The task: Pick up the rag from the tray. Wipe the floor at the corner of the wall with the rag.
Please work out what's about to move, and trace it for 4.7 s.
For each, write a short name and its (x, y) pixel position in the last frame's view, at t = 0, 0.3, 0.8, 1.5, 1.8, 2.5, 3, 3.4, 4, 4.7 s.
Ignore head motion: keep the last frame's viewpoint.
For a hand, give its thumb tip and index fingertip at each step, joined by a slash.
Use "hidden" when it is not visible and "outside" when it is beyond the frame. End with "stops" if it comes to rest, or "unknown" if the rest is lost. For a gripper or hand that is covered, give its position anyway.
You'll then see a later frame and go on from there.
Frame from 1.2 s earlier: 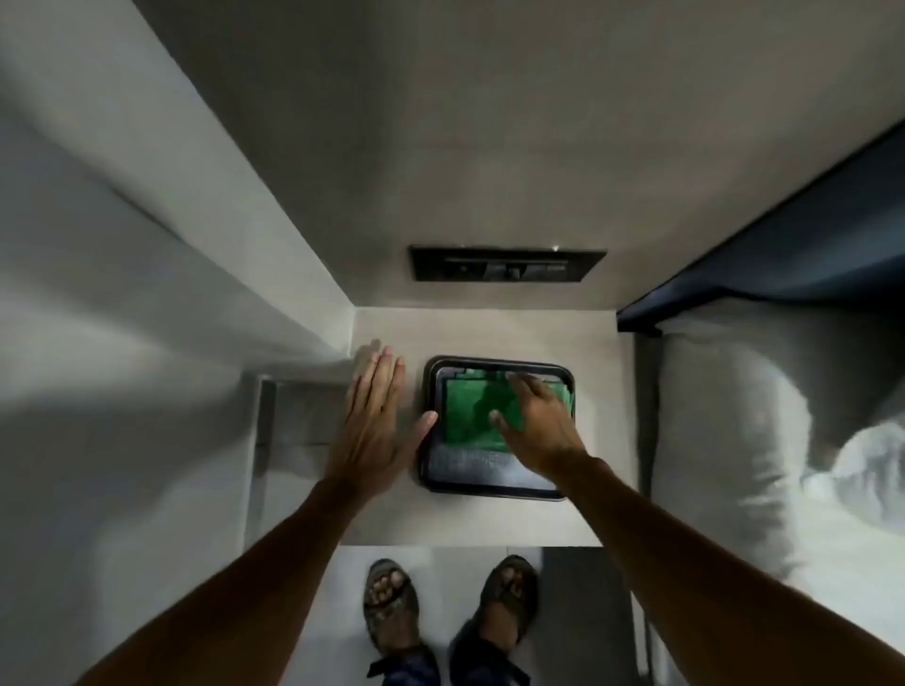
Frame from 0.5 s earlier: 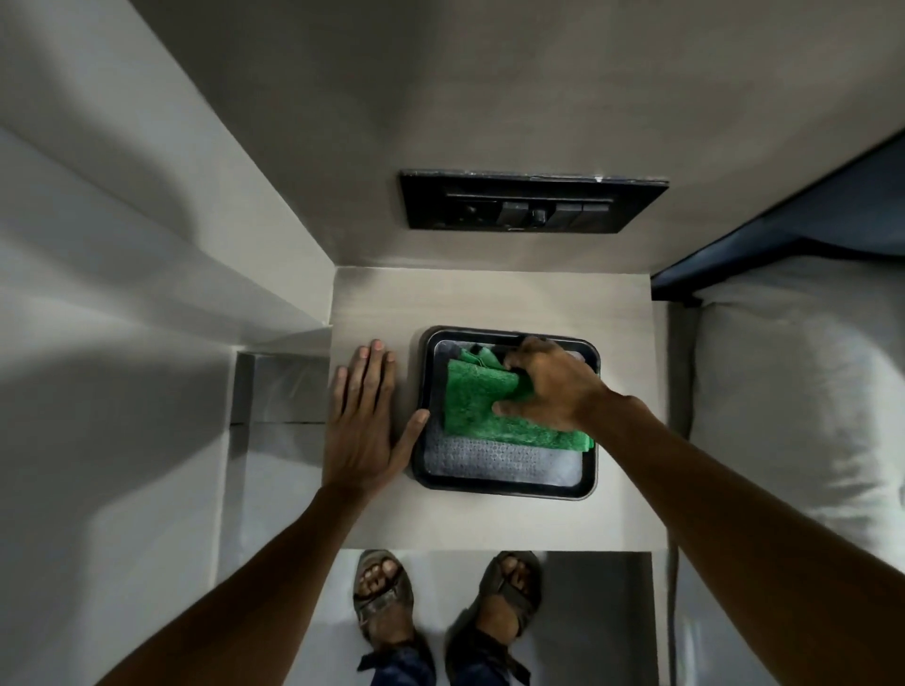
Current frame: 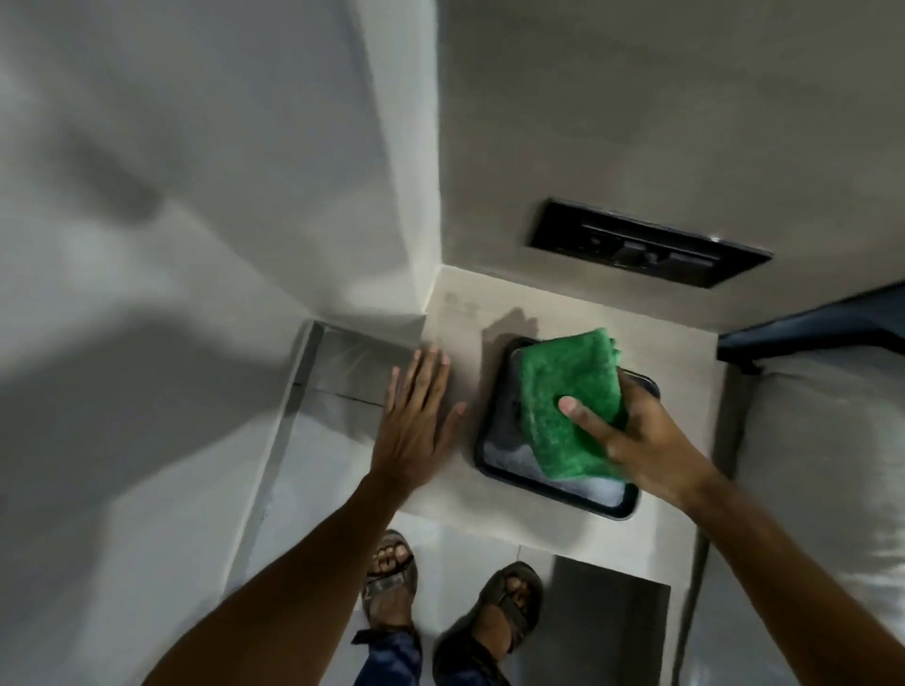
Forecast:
green rag: (571, 403) (391, 436) (265, 484) (281, 509) (276, 520) (288, 480) (275, 521) (273, 525) (281, 502) (277, 519)
left hand: (456, 400)/(440, 355) (331, 478)/(299, 438) (259, 608)/(225, 593) (286, 601)/(248, 600) stops
right hand: (565, 406)/(566, 382) (392, 425)/(388, 405) (282, 493)/(278, 477) (282, 558)/(270, 529) (280, 555)/(270, 532) (288, 504)/(280, 484) (277, 542)/(264, 526) (269, 554)/(259, 534) (277, 532)/(268, 508) (276, 557)/(263, 535)

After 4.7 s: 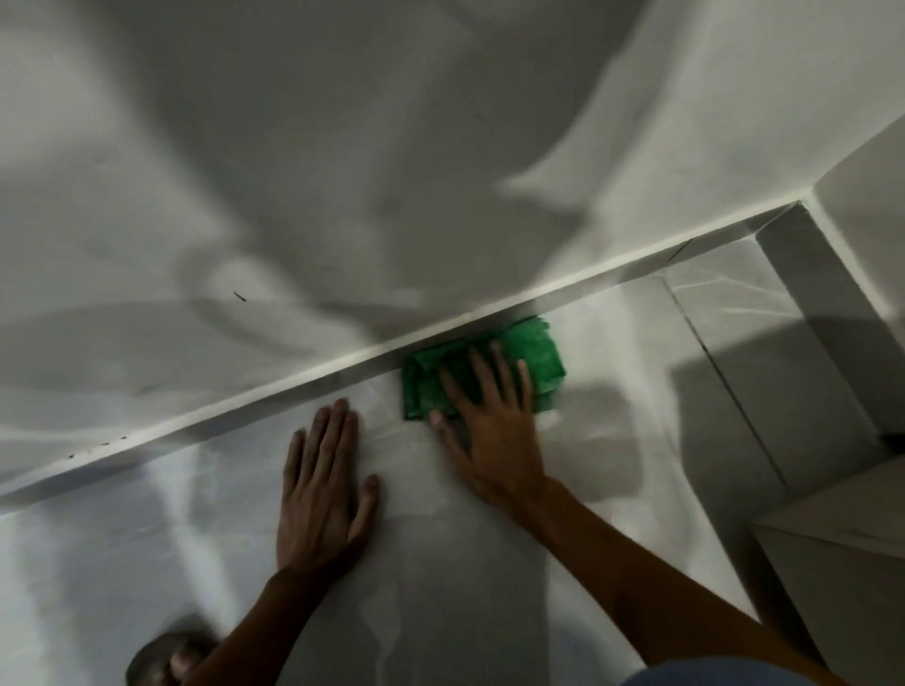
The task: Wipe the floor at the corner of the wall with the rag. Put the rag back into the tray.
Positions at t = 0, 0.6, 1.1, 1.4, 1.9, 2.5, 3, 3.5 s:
green rag: (482, 371) (497, 371) (567, 337) (498, 365) (497, 476) (627, 475) hidden hidden
left hand: (371, 475)/(346, 412) (372, 474)/(345, 411) (369, 476)/(345, 413) (374, 466)/(348, 405) (374, 473)/(355, 408) (491, 401)/(502, 328) unknown
right hand: (436, 410)/(445, 366) (444, 397)/(460, 363) (533, 355)/(549, 325) (454, 403)/(466, 358) (465, 527)/(465, 474) (719, 453)/(636, 426) unknown

